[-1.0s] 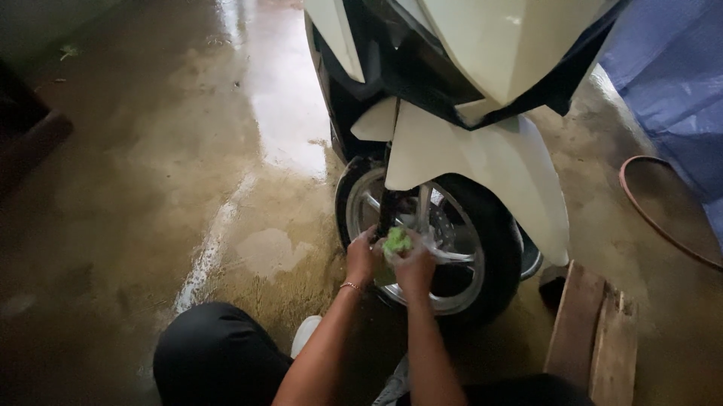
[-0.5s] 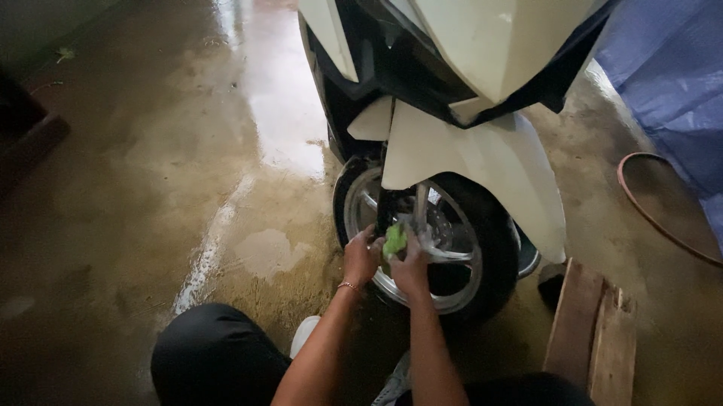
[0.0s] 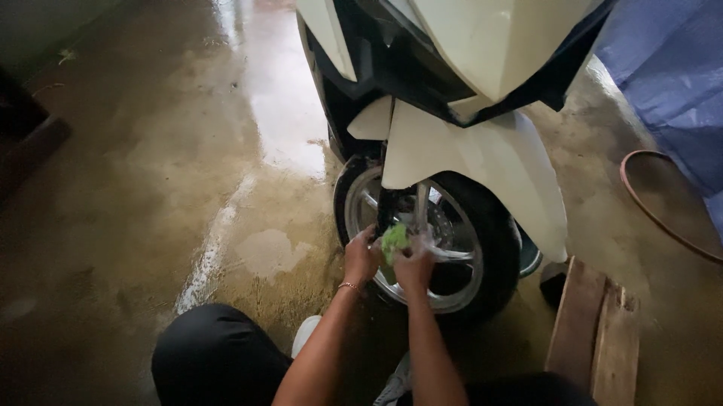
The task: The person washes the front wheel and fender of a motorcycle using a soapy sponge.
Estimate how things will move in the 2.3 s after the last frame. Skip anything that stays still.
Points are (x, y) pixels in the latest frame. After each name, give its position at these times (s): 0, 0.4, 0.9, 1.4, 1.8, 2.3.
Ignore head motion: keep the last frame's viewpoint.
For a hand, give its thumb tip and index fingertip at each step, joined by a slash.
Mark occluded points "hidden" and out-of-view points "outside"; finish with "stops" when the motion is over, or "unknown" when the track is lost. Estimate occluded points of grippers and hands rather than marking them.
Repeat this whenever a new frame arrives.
green soapy sponge: (394, 240) (393, 237) (395, 237) (399, 242) (407, 244) (415, 229)
right hand: (399, 248)/(412, 228) (395, 238)/(397, 228) (394, 242)/(402, 236) (404, 248)/(406, 243) (426, 247)/(422, 242) (411, 244)/(427, 225)

